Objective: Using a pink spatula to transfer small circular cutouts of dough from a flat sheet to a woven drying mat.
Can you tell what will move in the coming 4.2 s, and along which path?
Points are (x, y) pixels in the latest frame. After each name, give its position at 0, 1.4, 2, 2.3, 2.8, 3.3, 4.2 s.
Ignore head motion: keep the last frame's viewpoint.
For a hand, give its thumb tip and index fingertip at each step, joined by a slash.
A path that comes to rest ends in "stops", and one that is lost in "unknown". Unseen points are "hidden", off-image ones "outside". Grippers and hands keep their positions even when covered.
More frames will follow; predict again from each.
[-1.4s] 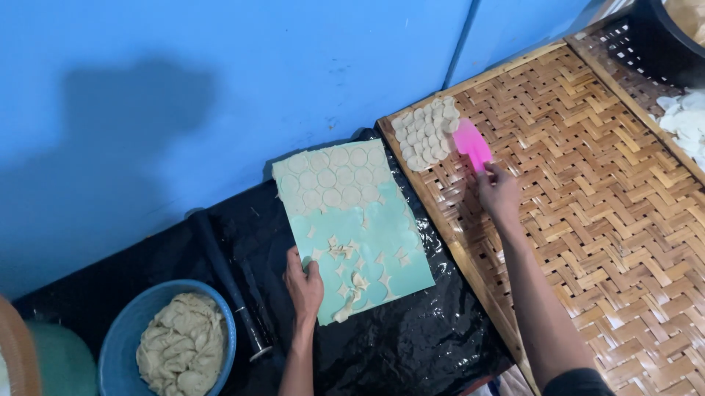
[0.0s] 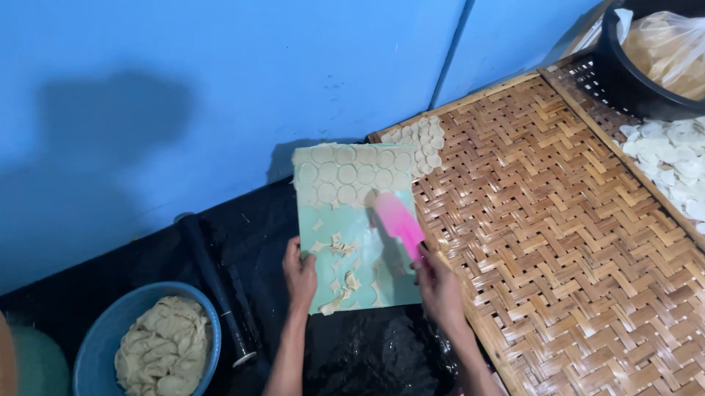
pink spatula: (401, 223) (366, 214) (366, 209) (363, 209) (368, 201) (360, 200) (355, 211)
right hand: (419, 262)/(423, 245) (386, 249)/(385, 230) (383, 243)/(384, 228) (382, 244)/(381, 227) (385, 238)/(386, 221) (381, 233)/(380, 216) (378, 244)/(373, 234)

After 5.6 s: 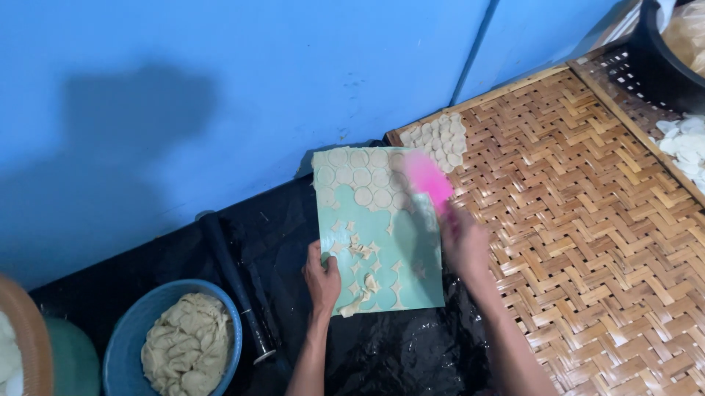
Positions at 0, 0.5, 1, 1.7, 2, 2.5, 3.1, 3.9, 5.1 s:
pink spatula: (428, 180) (361, 208) (353, 207) (455, 188) (483, 173) (490, 170) (397, 213) (386, 209) (382, 227)
round dough cutout: (326, 196) (326, 195) (330, 195) (438, 168) (461, 153) stops
round dough cutout: (363, 196) hidden hidden (363, 195) (363, 195) (363, 196) (361, 195) (360, 195) (357, 208)
right hand: (444, 219)/(448, 203) (381, 238)/(382, 223) (373, 237)/(374, 221) (461, 222)/(465, 212) (488, 200)/(494, 194) (496, 202)/(503, 185) (414, 247)/(414, 230) (402, 243)/(404, 227) (403, 256)/(402, 247)

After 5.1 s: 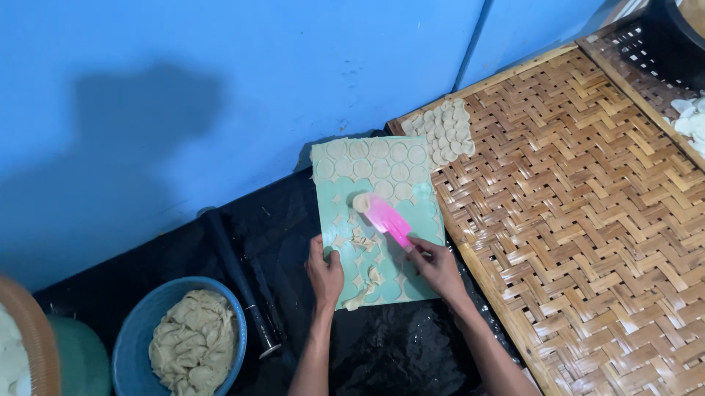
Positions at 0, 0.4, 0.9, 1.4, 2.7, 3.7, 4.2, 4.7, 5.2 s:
pink spatula: (388, 220) (491, 165) (495, 111) (491, 103) (415, 201) (413, 210) (399, 235) (479, 164) (491, 120)
round dough cutout: (361, 202) (468, 142) (472, 95) stops
round dough cutout: (383, 189) (384, 189) (386, 187) (386, 188) (385, 189) (390, 185) (371, 219) (457, 144) (469, 105)
right hand: (409, 250)/(408, 240) (497, 198)/(505, 189) (501, 134)/(507, 126) (488, 139)/(503, 114) (433, 233)/(433, 218) (433, 241)/(426, 232) (430, 267)/(420, 255) (490, 192)/(493, 185) (500, 143)/(504, 138)

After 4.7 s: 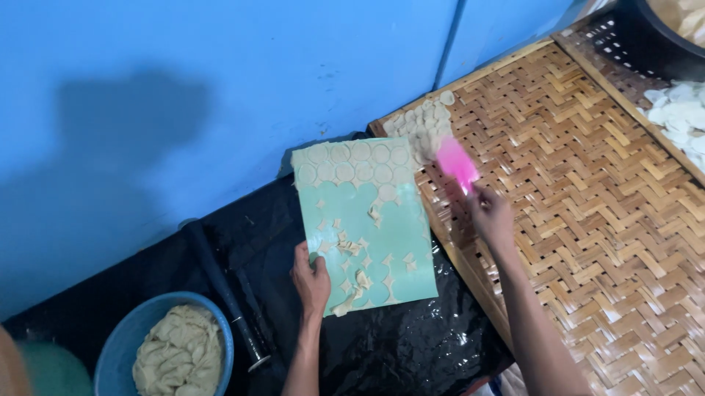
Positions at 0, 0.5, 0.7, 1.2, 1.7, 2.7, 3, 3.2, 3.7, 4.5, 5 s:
pink spatula: (457, 165) (468, 121) (470, 118) (451, 149) (420, 213) (410, 211) (409, 214) (414, 218) (414, 225) (436, 223) (473, 131)
round dough cutout: (434, 146) (445, 107) (445, 110) (445, 110) (445, 110) (445, 110) (445, 110) (445, 110) (445, 110) (445, 110) hidden
round dough cutout: (387, 192) (387, 191) (387, 192) (385, 192) (386, 192) (385, 194) (387, 191) (393, 192) (391, 203) (412, 202) (451, 113)
right hand: (469, 193)/(471, 186) (477, 144)/(481, 139) (479, 143)/(484, 134) (463, 181)/(468, 168) (437, 249)/(439, 232) (427, 244)/(427, 233) (427, 248)/(422, 238) (433, 252)/(426, 241) (443, 265)/(432, 253) (452, 261)/(454, 249) (482, 159)/(489, 151)

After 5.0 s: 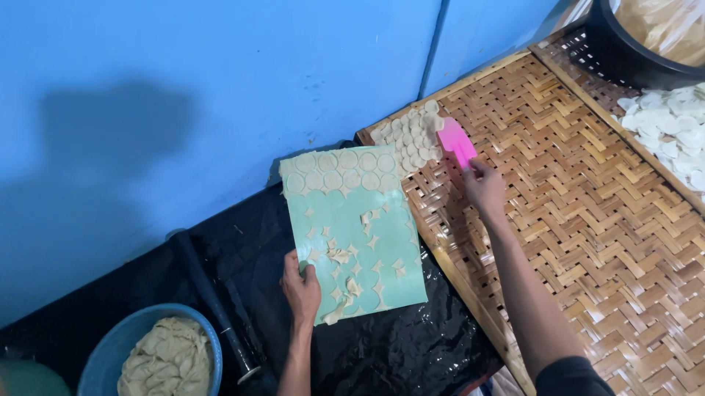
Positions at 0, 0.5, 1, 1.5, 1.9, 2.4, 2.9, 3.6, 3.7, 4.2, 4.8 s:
pink spatula: (457, 142) (458, 137) (425, 189) (421, 206) (418, 201) (410, 200) (407, 205) (374, 217) (366, 227) (370, 240) (381, 226)
round dough cutout: (389, 181) (389, 181) (388, 183) (388, 184) (388, 184) (387, 183) (383, 185) (342, 216) stops
right hand: (467, 168)/(473, 161) (469, 164)/(471, 150) (443, 222)/(446, 208) (434, 236)/(436, 222) (430, 230)/(434, 228) (424, 230)/(427, 216) (426, 242)/(423, 228) (406, 249)/(400, 230) (401, 257)/(395, 238) (403, 267)/(398, 251) (404, 257)/(405, 243)

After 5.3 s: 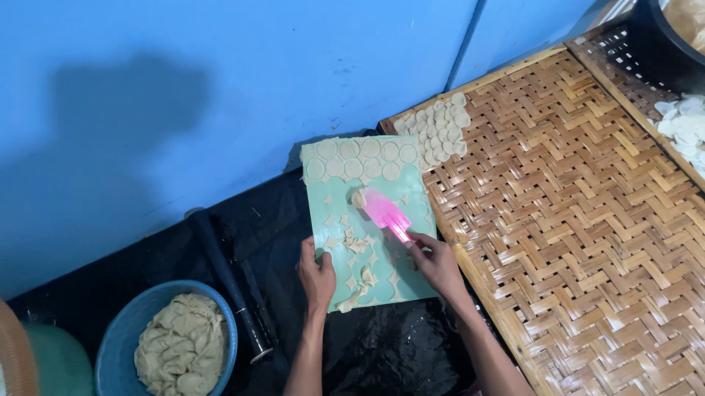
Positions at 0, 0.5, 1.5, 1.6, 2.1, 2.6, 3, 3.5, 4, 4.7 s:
pink spatula: (387, 215) (488, 148) (424, 194) (428, 195) (418, 188) (413, 192) (484, 162) (493, 152) (437, 183) (431, 176)
round dough cutout: (359, 199) (463, 130) (464, 129) (464, 129) (464, 129) (464, 129) hidden hidden hidden hidden
round dough cutout: (391, 172) (393, 171) (392, 169) (393, 171) (391, 171) (385, 175) (461, 140) (465, 135) stops
right hand: (408, 244)/(409, 234) (495, 176)/(501, 171) (440, 226)/(444, 212) (441, 226)/(445, 214) (432, 218)/(436, 208) (430, 227)/(430, 216) (490, 193)/(497, 186) (500, 183)/(507, 170) (450, 215)/(453, 204) (440, 204)/(444, 196)

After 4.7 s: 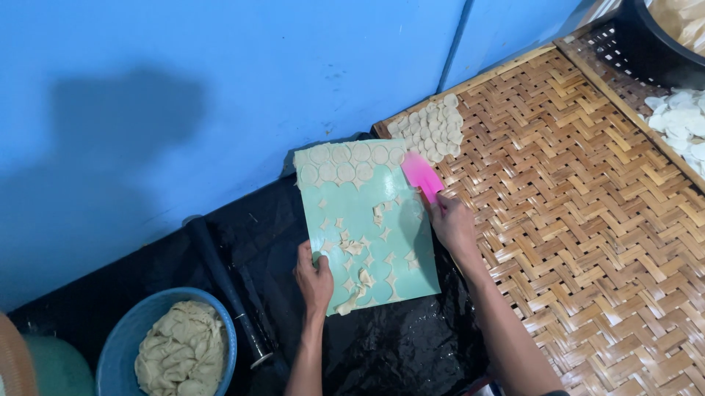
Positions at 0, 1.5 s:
round dough cutout: (398, 156) (394, 173)
right hand: (433, 204)/(437, 196) (444, 219)/(440, 216)

